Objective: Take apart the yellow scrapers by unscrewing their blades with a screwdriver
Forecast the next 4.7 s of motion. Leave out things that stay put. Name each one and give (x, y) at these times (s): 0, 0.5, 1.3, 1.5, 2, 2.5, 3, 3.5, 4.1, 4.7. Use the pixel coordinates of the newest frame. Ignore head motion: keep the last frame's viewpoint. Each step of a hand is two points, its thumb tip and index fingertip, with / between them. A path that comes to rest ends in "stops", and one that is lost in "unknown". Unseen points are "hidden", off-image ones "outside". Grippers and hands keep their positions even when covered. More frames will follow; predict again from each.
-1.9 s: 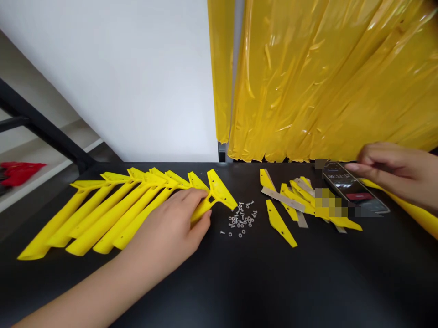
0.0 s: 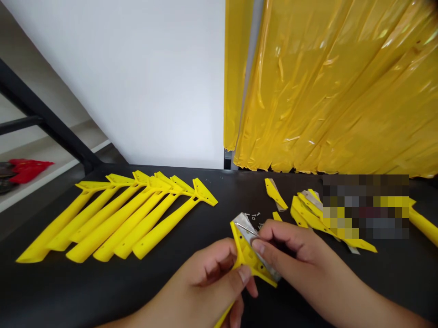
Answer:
yellow scraper handle: (231, 296) (227, 308) (225, 300) (220, 300) (223, 307) (228, 309) (218, 303) (216, 303) (216, 308) (219, 310)
metal scraper blade: (257, 248) (255, 271) (267, 250) (263, 265) (262, 260) (253, 268) (248, 265) (247, 264) (250, 270) (249, 277)
yellow blade clamp plate: (277, 217) (277, 217) (277, 217) (277, 217) (277, 217) (277, 217) (289, 242) (287, 246) (266, 260) (260, 270)
dark red-handled screwdriver: (272, 241) (268, 260) (304, 220) (299, 244) (279, 255) (272, 264) (293, 226) (296, 237) (281, 251) (275, 256)
left hand: (259, 263)/(252, 284) (247, 252)/(248, 279) (254, 259)/(245, 274) (252, 261)/(242, 278) (257, 261)/(247, 277) (258, 263)/(249, 284) (252, 250)/(242, 279) (249, 249)/(242, 278) (252, 255)/(245, 280) (250, 264)/(249, 279)
right hand: (251, 242)/(263, 265) (248, 262)/(259, 281) (268, 230)/(266, 236) (272, 260)/(281, 268) (262, 265)/(274, 275) (249, 277)/(269, 289) (284, 224)/(288, 222) (281, 247)/(292, 242) (259, 255)/(270, 276) (253, 259)/(268, 278)

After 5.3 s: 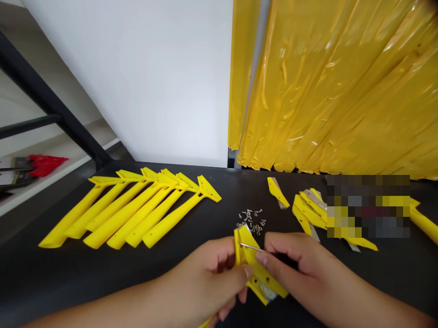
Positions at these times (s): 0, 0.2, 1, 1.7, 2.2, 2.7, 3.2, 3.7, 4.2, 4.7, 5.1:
yellow scraper handle: (229, 293) (229, 294) (227, 288) (223, 300) (219, 300) (221, 300) (235, 260) (221, 245) (216, 273) (209, 258) (209, 261)
metal scraper blade: (260, 278) (259, 277) (260, 259) (261, 255) (260, 256) (261, 258) (258, 237) (256, 217) (239, 221) (227, 207) (229, 209)
yellow blade clamp plate: (261, 262) (259, 264) (254, 259) (253, 262) (253, 263) (254, 264) (248, 251) (253, 228) (240, 232) (226, 216) (228, 218)
dark red-handled screwdriver: (274, 254) (273, 256) (272, 252) (268, 249) (273, 243) (275, 246) (280, 247) (287, 232) (285, 249) (283, 265) (271, 260)
left hand: (259, 270)/(256, 276) (258, 269)/(256, 275) (261, 279)/(258, 274) (262, 263)/(254, 271) (258, 264)/(257, 268) (255, 265)/(258, 272) (248, 270)/(259, 275) (244, 240)/(233, 205) (242, 230)/(240, 262) (229, 216)/(228, 248) (229, 217)/(226, 249)
right hand: (251, 262)/(266, 283) (249, 269)/(270, 290) (249, 255)/(265, 281) (248, 258)/(258, 269) (250, 249)/(259, 264) (248, 253)/(262, 266) (263, 252)/(272, 282) (261, 242)/(277, 259) (268, 231)/(262, 249) (267, 243)/(253, 241) (262, 245)/(256, 248)

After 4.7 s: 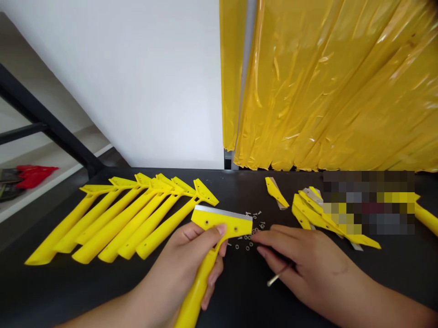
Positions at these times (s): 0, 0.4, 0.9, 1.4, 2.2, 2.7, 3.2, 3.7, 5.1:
yellow scraper handle: (205, 269) (205, 272) (211, 283) (214, 287) (219, 294) (219, 294) (218, 296) (217, 296) (211, 289)
metal scraper blade: (224, 212) (226, 215) (231, 220) (234, 223) (237, 228) (237, 230) (236, 231) (236, 230) (233, 224)
yellow blade clamp plate: (222, 224) (224, 226) (229, 234) (233, 237) (237, 243) (237, 245) (236, 245) (236, 245) (231, 237)
dark red-handled screwdriver: (284, 271) (272, 265) (305, 241) (297, 243) (303, 238) (303, 240) (303, 242) (303, 240) (300, 243)
left hand: (226, 222)/(226, 256) (225, 223)/(224, 258) (230, 232)/(238, 267) (235, 232)/(242, 262) (246, 240)/(245, 269) (243, 240)/(244, 277) (241, 243)/(247, 284) (245, 242)/(244, 281) (240, 238)/(228, 277)
right hand: (267, 248)/(252, 246) (262, 249)/(256, 252) (269, 240)/(270, 254) (266, 245)/(264, 258) (264, 237)/(262, 250) (263, 240)/(266, 261) (262, 243)/(265, 261) (263, 241)/(260, 251) (269, 235)/(253, 233)

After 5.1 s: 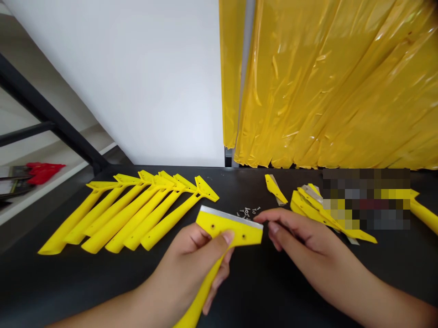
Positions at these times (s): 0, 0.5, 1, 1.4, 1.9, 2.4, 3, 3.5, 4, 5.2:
yellow scraper handle: (210, 276) (204, 271) (214, 279) (212, 278) (212, 281) (212, 280) (211, 279) (211, 279) (210, 279) (191, 255)
metal scraper blade: (231, 217) (224, 209) (235, 221) (230, 216) (234, 219) (233, 218) (233, 218) (234, 218) (233, 217) (202, 191)
yellow blade clamp plate: (229, 230) (222, 221) (232, 233) (228, 228) (231, 231) (230, 230) (231, 230) (231, 229) (231, 230) (202, 200)
dark red-handled screwdriver: (296, 235) (264, 264) (276, 253) (289, 240) (287, 241) (285, 241) (286, 240) (286, 237) (289, 239) (281, 220)
left hand: (238, 230)/(227, 266) (226, 221)/(224, 255) (236, 233)/(231, 274) (234, 227)/(240, 256) (235, 228)/(240, 262) (237, 228)/(237, 258) (237, 229)/(238, 258) (235, 228)/(236, 255) (235, 229)/(235, 258) (209, 200)/(208, 227)
right hand: (267, 228)/(251, 226) (262, 253)/(253, 254) unknown

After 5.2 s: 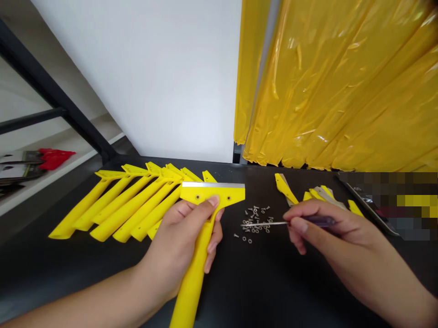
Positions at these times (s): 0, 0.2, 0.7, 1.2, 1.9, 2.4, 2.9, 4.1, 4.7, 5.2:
yellow scraper handle: (201, 251) (201, 256) (202, 258) (202, 258) (205, 258) (205, 259) (205, 260) (209, 263) (211, 269) (219, 276)
metal scraper blade: (214, 185) (217, 188) (219, 190) (220, 190) (222, 192) (224, 193) (225, 195) (233, 203) (239, 210) (247, 221)
yellow blade clamp plate: (213, 195) (216, 198) (218, 200) (218, 200) (222, 202) (222, 203) (223, 205) (231, 213) (235, 220) (243, 231)
dark red-handled screwdriver: (298, 221) (279, 239) (285, 240) (295, 240) (305, 242) (305, 243) (315, 248) (317, 255) (331, 263) (342, 279)
small silver screw: (236, 236) (236, 236) (237, 237) (244, 234) (255, 239) (254, 239) (268, 249) (269, 249) (270, 249) (261, 241)
left hand: (221, 196)/(218, 223) (223, 199)/(221, 227) (224, 200)/(223, 229) (225, 201)/(223, 229) (227, 202)/(226, 230) (227, 203)/(226, 231) (227, 205)/(226, 235) (237, 212)/(231, 240) (242, 218)/(231, 244) (253, 235)/(236, 261)
right hand: (290, 223)/(286, 224) (269, 243)/(264, 240) (277, 245)/(271, 244) (288, 239)/(284, 242) (292, 239)/(291, 249) (290, 242)/(287, 247) (297, 242)/(303, 255) (293, 250)/(303, 266) (312, 253)/(323, 272) (321, 276)/(312, 275)

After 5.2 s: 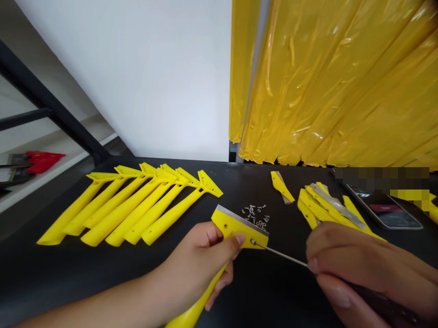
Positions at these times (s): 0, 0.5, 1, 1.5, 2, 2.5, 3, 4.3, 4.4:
yellow scraper handle: (214, 278) (215, 277) (210, 273) (208, 271) (208, 271) (209, 272) (209, 272) (210, 257) (210, 254)
metal scraper blade: (243, 220) (241, 219) (235, 213) (232, 209) (232, 209) (233, 211) (233, 211) (234, 200) (233, 198)
yellow blade clamp plate: (239, 231) (237, 229) (232, 222) (229, 219) (229, 219) (230, 221) (231, 221) (232, 208) (231, 207)
dark red-handled screwdriver: (335, 278) (313, 257) (302, 259) (298, 246) (297, 250) (299, 250) (299, 247) hidden hidden
small silver screw: (254, 242) (250, 239) (245, 231) (242, 227) (243, 227) (244, 229) (244, 229) (220, 207) (219, 205)
left hand: (248, 234)/(232, 261) (245, 231)/(230, 258) (238, 222)/(226, 247) (238, 219)/(225, 243) (237, 220)/(225, 243) (240, 221)/(226, 245) (241, 221)/(224, 245) (223, 211)/(232, 227) (221, 209)/(233, 225)
right hand: (315, 274)/(306, 275) (308, 261)/(302, 251) (299, 264)/(303, 262) (294, 252)/(308, 250) (293, 258)/(301, 254) (295, 257)/(306, 260) (293, 251)/(297, 248) (292, 258)/(274, 261) (266, 259)/(258, 257)

